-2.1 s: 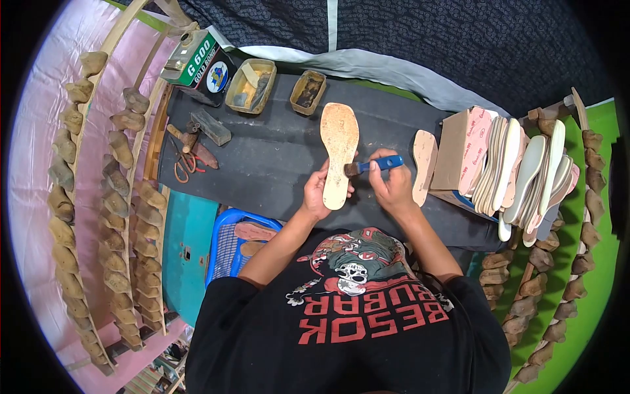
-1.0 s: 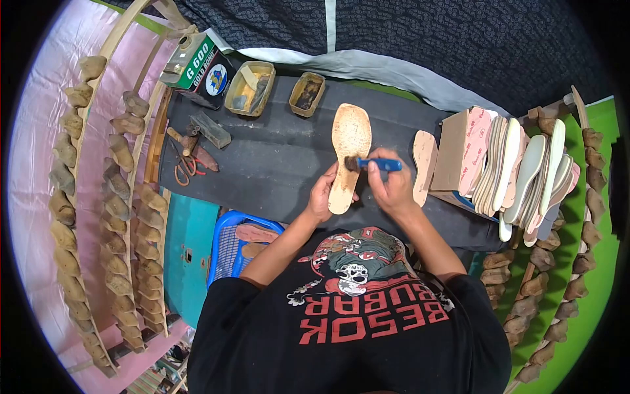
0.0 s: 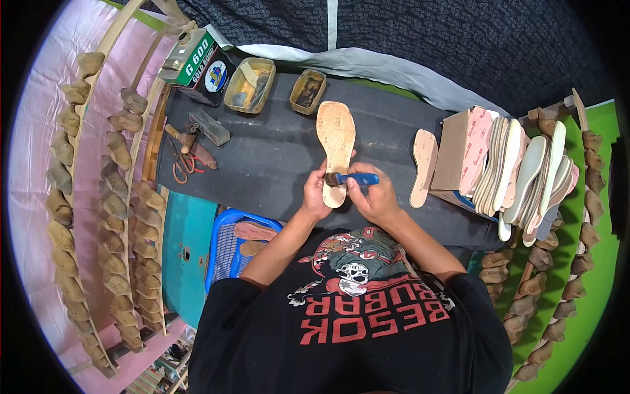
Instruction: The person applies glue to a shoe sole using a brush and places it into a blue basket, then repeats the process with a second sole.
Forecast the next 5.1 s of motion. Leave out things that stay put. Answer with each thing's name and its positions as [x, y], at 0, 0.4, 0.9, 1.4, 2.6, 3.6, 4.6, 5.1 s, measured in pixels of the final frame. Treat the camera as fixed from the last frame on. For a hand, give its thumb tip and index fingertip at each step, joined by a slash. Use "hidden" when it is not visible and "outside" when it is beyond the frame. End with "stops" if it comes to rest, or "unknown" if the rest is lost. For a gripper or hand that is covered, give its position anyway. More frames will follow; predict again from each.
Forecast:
tan glue-coated shoe sole: [338, 152] [312, 157] [281, 154] [279, 144] [320, 106] [324, 101] [323, 104] [316, 99]
blue-handled glue brush: [352, 179] [340, 129] [313, 90] [321, 80] [359, 131] [354, 139] [363, 131] [358, 142]
left hand: [323, 164]/[340, 146] [300, 172]/[317, 162] [273, 170]/[288, 162] [268, 160]/[283, 148] [306, 123]/[315, 105] [311, 120]/[326, 100] [314, 123]/[318, 102] [309, 118]/[315, 96]
right hand: [349, 181]/[352, 173] [338, 129]/[341, 123] [311, 89]/[316, 88] [320, 79]/[322, 77] [358, 128]/[359, 122] [354, 135]/[356, 130] [364, 126]/[365, 122] [357, 137]/[359, 132]

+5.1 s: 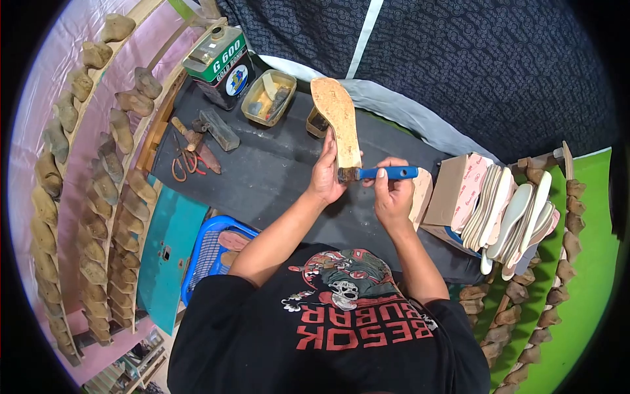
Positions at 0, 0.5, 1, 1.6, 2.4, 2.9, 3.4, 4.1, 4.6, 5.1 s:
tan glue-coated shoe sole: [342, 126] [339, 121] [342, 121] [347, 120] [356, 126] [361, 130] [359, 128] [361, 130] [358, 127] [356, 128]
blue-handled glue brush: [378, 173] [388, 168] [387, 167] [388, 165] [395, 160] [398, 162] [391, 172] [397, 171] [388, 179] [384, 185]
left hand: [333, 143]/[339, 123] [329, 136]/[335, 120] [327, 137]/[346, 128] [333, 137]/[352, 130] [339, 143]/[359, 141] [342, 146]/[363, 141] [339, 141]/[354, 129] [341, 142]/[356, 132] [340, 139]/[352, 127] [337, 141]/[349, 128]
right hand: [378, 169]/[380, 165] [386, 164]/[390, 162] [382, 166]/[388, 161] [384, 163]/[390, 159] [391, 160]/[396, 155] [394, 160]/[400, 156] [386, 169]/[392, 166] [394, 168]/[399, 165] [383, 176]/[390, 171] [380, 182]/[387, 177]

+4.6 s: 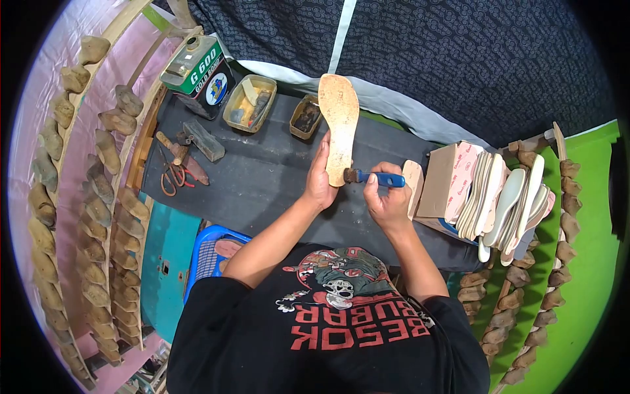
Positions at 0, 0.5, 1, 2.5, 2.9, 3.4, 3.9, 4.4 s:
tan glue-coated shoe sole: [341, 127] [338, 128] [339, 128] [348, 142] [344, 139] [332, 137] [305, 169] [290, 190]
blue-handled glue brush: [374, 178] [371, 185] [373, 185] [391, 184] [382, 190] [353, 200] [384, 184] [356, 185]
left hand: [323, 141]/[335, 127] [320, 143]/[332, 128] [322, 145]/[334, 129] [331, 161]/[338, 141] [328, 159]/[335, 138] [319, 160]/[326, 137] [291, 185]/[300, 171] [279, 210]/[285, 192]
right hand: [369, 176]/[376, 170] [367, 182]/[373, 176] [368, 183]/[375, 178] [386, 181]/[391, 178] [379, 187]/[385, 184] [347, 203]/[352, 194] [388, 189]/[388, 181] [362, 186]/[358, 181]

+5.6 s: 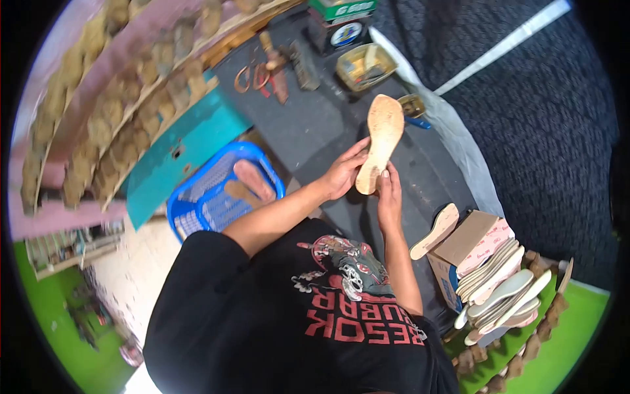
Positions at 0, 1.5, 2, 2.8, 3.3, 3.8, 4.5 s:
tan glue-coated shoe sole: [381, 141] [245, 199] [242, 196] stops
left hand: [367, 154]/[372, 136] [245, 210]/[242, 203] [240, 203]/[238, 201] [238, 191]/[241, 187] [252, 186]/[258, 180] [324, 196]/[336, 186] [418, 246]/[416, 234]
right hand: [385, 171]/[388, 158] [247, 207]/[248, 208] [253, 202]/[254, 196] [249, 193]/[250, 185] [259, 185]/[260, 176] [331, 203]/[338, 184] [403, 256]/[421, 256]

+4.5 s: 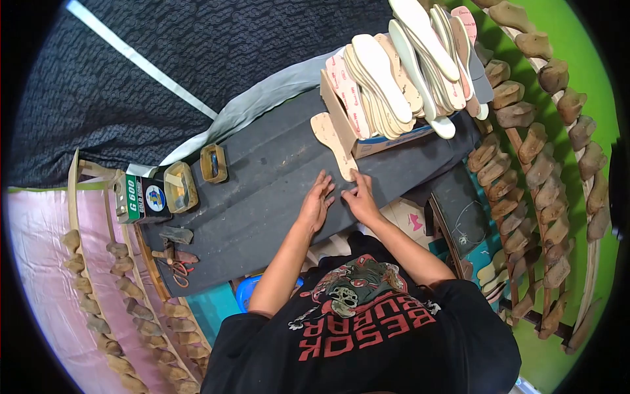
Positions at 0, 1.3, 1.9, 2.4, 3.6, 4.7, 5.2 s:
pale beige shoe sole: [335, 145] [278, 171] [261, 179] [252, 204] stops
left hand: [326, 181]/[324, 173] [263, 176]/[282, 172] [243, 180]/[262, 174] [236, 207]/[249, 195] stops
right hand: [343, 193]/[352, 170] [287, 204]/[284, 202] [250, 173]/[250, 168] [211, 167]/[212, 158] [207, 161]/[210, 158] [209, 166]/[211, 161] [208, 167]/[210, 161]

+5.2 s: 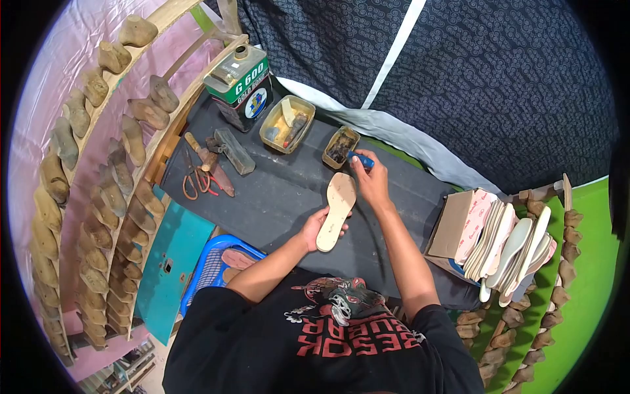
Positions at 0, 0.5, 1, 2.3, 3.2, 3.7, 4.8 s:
blue-handled glue brush: [359, 158] [375, 167] [408, 193] [423, 227] [420, 213] [434, 214] [435, 219]
pale beige shoe sole: [338, 211] [343, 208] [365, 222] [379, 248] [379, 247] [382, 245] [387, 233]
left hand: [329, 206]/[347, 208] [335, 205]/[350, 203] [359, 220]/[365, 211] [375, 248]/[373, 232] [374, 248]/[373, 232] [378, 245]/[377, 229] [383, 234]/[381, 218]
right hand: [356, 158]/[358, 154] [375, 167]/[377, 161] [409, 192]/[409, 187] [418, 225]/[424, 227] [419, 209]/[419, 211] [433, 210]/[432, 212] [435, 215]/[435, 216]

